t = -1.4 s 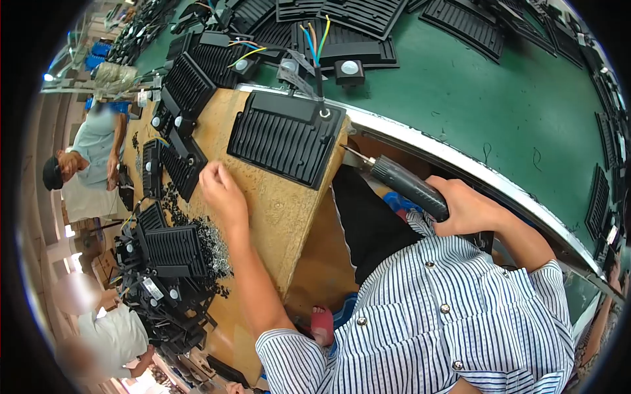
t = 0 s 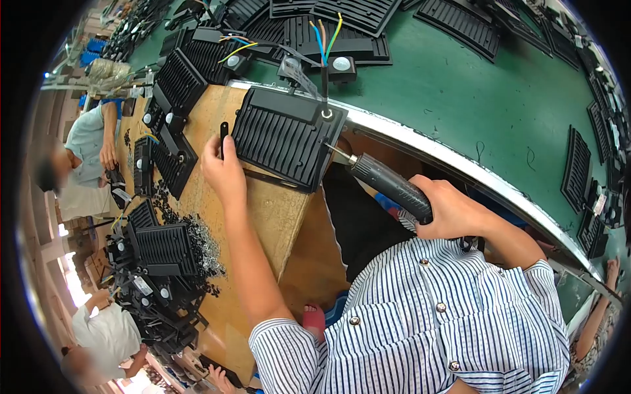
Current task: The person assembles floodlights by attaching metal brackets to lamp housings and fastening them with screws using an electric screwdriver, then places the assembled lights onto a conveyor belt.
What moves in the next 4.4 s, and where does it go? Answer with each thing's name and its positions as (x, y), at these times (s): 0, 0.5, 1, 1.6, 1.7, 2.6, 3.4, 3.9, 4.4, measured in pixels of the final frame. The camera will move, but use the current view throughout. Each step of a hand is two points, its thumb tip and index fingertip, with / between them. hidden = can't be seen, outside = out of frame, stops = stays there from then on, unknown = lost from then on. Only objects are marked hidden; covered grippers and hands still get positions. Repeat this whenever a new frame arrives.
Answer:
black electric screwdriver: (392, 187) (399, 184) (400, 182) (406, 176) (406, 175) (406, 174) (497, 150) (474, 152) (458, 172)
black ribbed floodlight with sensor: (287, 135) (287, 135) (287, 135) (270, 121) (269, 118) (285, 120) (262, 173) (266, 144) (267, 145)
black metal U-shaped bracket: (258, 176) (264, 175) (267, 173) (274, 178) (276, 177) (275, 174) (226, 179) (267, 102) (266, 102)
left hand: (222, 140)/(219, 137) (224, 127)/(220, 123) (225, 126)/(223, 122) (261, 119)/(235, 104) (262, 119)/(235, 104) (260, 119)/(237, 102) (298, 222)/(295, 215) (220, 156)/(214, 140) (194, 220)/(191, 215)
right hand: (421, 225)/(412, 194) (428, 219)/(417, 187) (433, 216)/(423, 182) (438, 209)/(429, 180) (437, 207)/(428, 182) (444, 207)/(419, 206) (491, 199)/(489, 167) (473, 210)/(470, 173) (466, 224)/(464, 193)

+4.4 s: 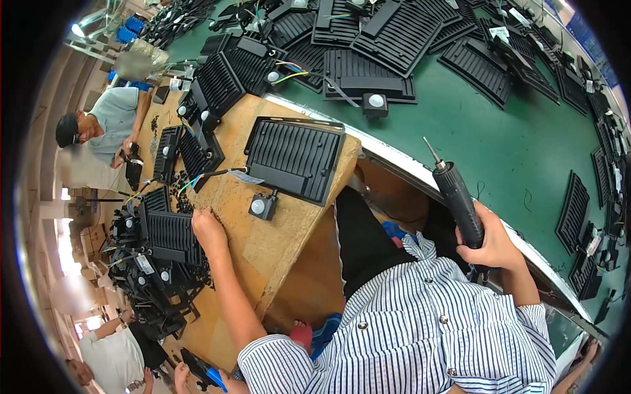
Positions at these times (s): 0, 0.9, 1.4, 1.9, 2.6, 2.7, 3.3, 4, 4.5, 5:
black electric screwdriver: (458, 204) (430, 221) (422, 222) (432, 210) (418, 218) (411, 216) (387, 203) stops
left hand: (210, 214)/(208, 209) (360, 174)/(369, 170) (369, 176)/(374, 174) (302, 242)/(307, 241) (194, 210)/(193, 209) (225, 217)/(226, 217) (305, 161)/(309, 161) (319, 166)/(320, 166) (301, 173)/(312, 155) (294, 173)/(299, 157)
right hand: (461, 250)/(462, 223) (448, 259)/(442, 228) (442, 254)/(439, 222) (438, 250)/(438, 222) (437, 252)/(432, 223) (432, 250)/(425, 220) (414, 234)/(405, 200) (413, 239)/(404, 207) (421, 231)/(409, 204) (419, 233)/(409, 207)

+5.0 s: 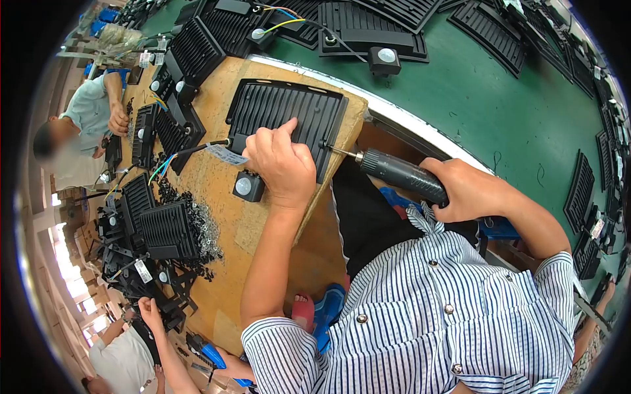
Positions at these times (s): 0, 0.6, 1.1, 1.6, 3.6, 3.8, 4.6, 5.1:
black electric screwdriver: (404, 177) (404, 175) (406, 179) (462, 172) (530, 30) (536, 42) (589, 274) (587, 260)
black ribbed floodlight with sensor: (287, 123) (285, 122) (285, 122) (328, 145) outside outside hidden hidden
black ribbed floodlight with sensor: (579, 192) (579, 192) (579, 192) (579, 192) (579, 192) (579, 192) (549, 128) (495, 103)
black metal U-shaped bracket: (292, 85) (293, 86) (293, 85) (352, 114) hidden hidden hidden hidden
left hand: (289, 142)/(293, 122) (288, 144)/(295, 122) (287, 142)/(294, 122) (337, 180)/(339, 167) outside outside (555, 175)/(567, 165) (437, 57)/(446, 84)
right hand: (440, 209)/(426, 178) (441, 209)/(425, 189) (442, 217)/(419, 209) (460, 223)/(441, 172) (510, 38)/(516, 46) (526, 54)/(517, 50) (568, 274)/(585, 258) (558, 268)/(576, 246)

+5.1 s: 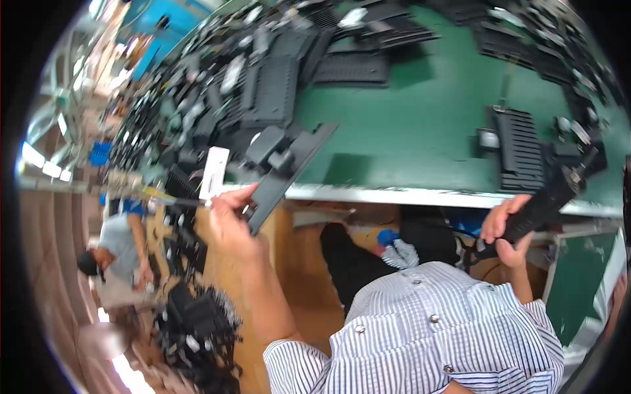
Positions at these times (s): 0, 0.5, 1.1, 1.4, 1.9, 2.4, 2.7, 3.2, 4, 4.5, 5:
black electric screwdriver: (542, 207) (464, 185) (454, 146) (442, 150) (435, 150) (439, 149) (435, 146) (435, 147) (434, 152) (430, 157) (431, 158)
black ribbed floodlight with sensor: (288, 175) (224, 265) (241, 240) stops
black metal U-shaped bracket: hidden hidden hidden hidden (208, 371) (187, 384) (186, 364) (213, 273) (221, 274) (230, 273) (230, 273)
left hand: (212, 205)/(243, 197) (222, 252)/(228, 256) (246, 246)/(227, 239) (235, 349)/(234, 351) (206, 365)/(215, 364) (186, 378)/(197, 383) (175, 367)/(188, 375) (250, 265)/(247, 277) (254, 270)/(227, 262) outside outside
right hand: (500, 242)/(513, 204) (433, 235)/(439, 192) (439, 189)/(436, 156) (431, 183)/(429, 159) (428, 188)/(424, 162) (431, 185)/(428, 159) (430, 185)/(426, 159) (431, 188)/(427, 162) (427, 190)/(425, 164) (426, 195)/(423, 168) (427, 196)/(423, 168)

